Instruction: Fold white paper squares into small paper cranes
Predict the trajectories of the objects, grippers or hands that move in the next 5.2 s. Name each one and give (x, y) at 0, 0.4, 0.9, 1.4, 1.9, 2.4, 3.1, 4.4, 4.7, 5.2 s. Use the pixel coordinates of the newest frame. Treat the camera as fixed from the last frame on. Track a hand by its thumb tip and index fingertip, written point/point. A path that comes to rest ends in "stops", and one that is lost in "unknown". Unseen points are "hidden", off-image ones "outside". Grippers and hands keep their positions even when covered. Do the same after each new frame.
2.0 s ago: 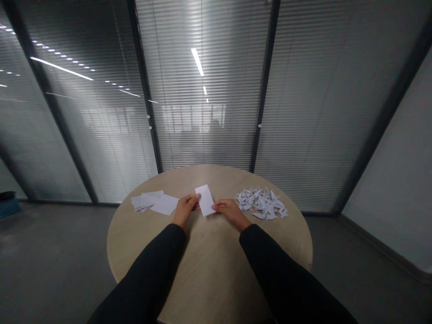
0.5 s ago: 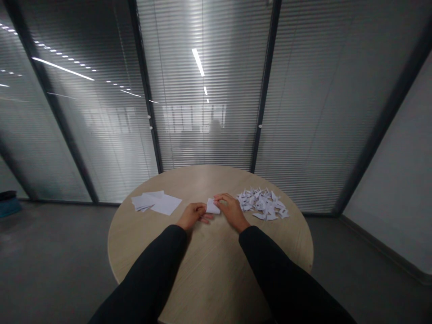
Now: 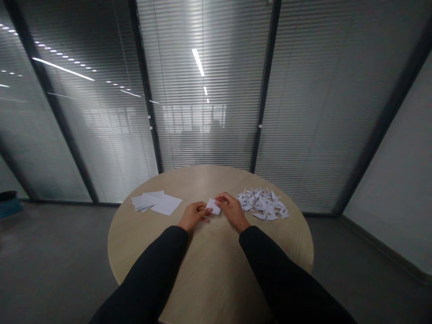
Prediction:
left hand: (214, 210)/(213, 210) (213, 209)/(212, 211) (213, 211)/(213, 213) (212, 210)/(212, 212) (212, 209)/(210, 209) (207, 201)/(206, 202) (206, 200)/(206, 202) (205, 198)/(205, 202) (205, 198)/(206, 201) (204, 199)/(203, 205)

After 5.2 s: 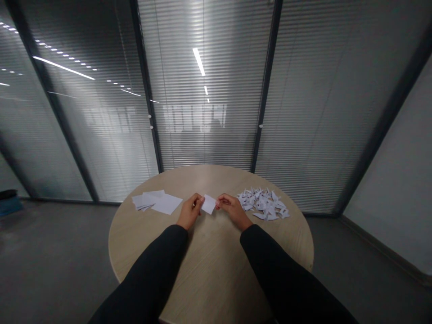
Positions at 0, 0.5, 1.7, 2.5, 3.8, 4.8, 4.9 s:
white paper square with printed text: (209, 204) (209, 204) (205, 209) (207, 213) (215, 215) (211, 208) (209, 208)
left hand: (205, 198)/(204, 204) (204, 198)/(204, 203) (203, 199)/(204, 202) (208, 200)/(210, 204) (214, 214)/(217, 201) (210, 204)/(207, 202) (209, 203)/(207, 202)

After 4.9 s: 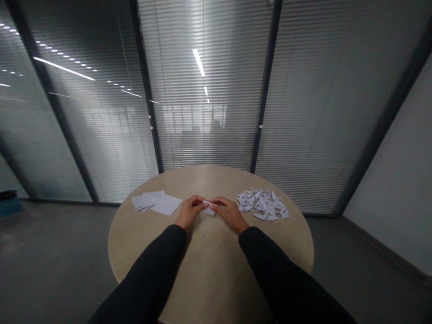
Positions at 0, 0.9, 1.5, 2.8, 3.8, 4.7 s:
right hand: (211, 206)/(210, 203) (213, 204)/(213, 200) (214, 202)/(213, 203) (214, 201)/(212, 202) (212, 208)/(211, 212) (212, 207)/(216, 215)

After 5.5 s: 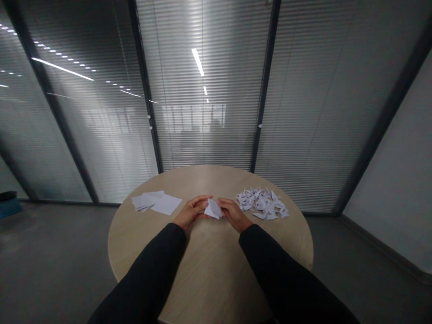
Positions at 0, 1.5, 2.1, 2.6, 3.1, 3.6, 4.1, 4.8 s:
white paper square with printed text: (213, 209) (209, 214) (206, 202) (207, 201) (208, 198) (209, 202) (211, 207) (204, 210)
left hand: (208, 203)/(211, 198) (213, 206)/(214, 203) (203, 201)/(204, 199) (197, 204)/(203, 196) (208, 204)/(207, 198) (209, 205)/(208, 200) (211, 208)/(211, 205) (201, 196)/(200, 202)
right hand: (215, 201)/(216, 207) (208, 212)/(212, 215) (216, 201)/(217, 201) (219, 201)/(216, 197) (215, 201)/(217, 202) (216, 200)/(215, 201) (214, 202)/(214, 202) (207, 211)/(210, 213)

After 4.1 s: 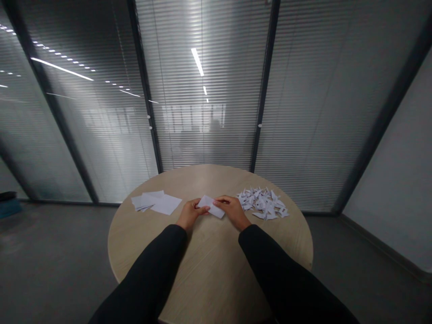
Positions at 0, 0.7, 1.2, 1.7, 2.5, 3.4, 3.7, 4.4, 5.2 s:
white paper square with printed text: (211, 207) (204, 210) (203, 213) (204, 210) (206, 205) (206, 203) (210, 206) (210, 217) (206, 210)
left hand: (211, 208)/(210, 205) (201, 196)/(200, 202) (199, 196)/(196, 207) (198, 195)/(200, 199) (202, 199)/(202, 199) (203, 200)/(199, 192) (208, 207)/(205, 197) (208, 206)/(210, 208) (200, 196)/(203, 206)
right hand: (213, 202)/(213, 202) (207, 211)/(210, 212) (206, 216)/(208, 217) (208, 214)/(209, 215) (210, 208)/(209, 209) (215, 203)/(215, 204) (219, 198)/(219, 198) (214, 205)/(210, 200) (214, 205)/(207, 202)

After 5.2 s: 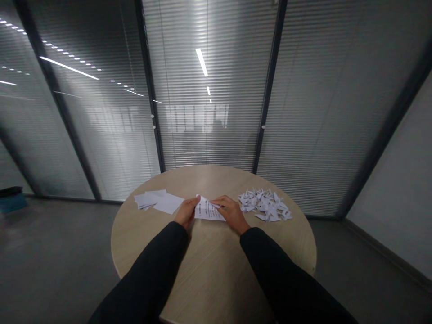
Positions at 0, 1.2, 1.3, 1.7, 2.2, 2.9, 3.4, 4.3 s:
white paper square with printed text: (209, 210) (205, 213) (205, 212) (208, 216) (208, 218) (208, 219) (209, 220) (209, 222)
left hand: (203, 196)/(205, 205) (204, 198)/(202, 203) (203, 198)/(203, 203) (209, 201)/(209, 205) stops
right hand: (216, 205)/(210, 202) (218, 212)/(205, 205) (218, 211)/(206, 204) (212, 207)/(210, 210) (211, 210)/(211, 212) stops

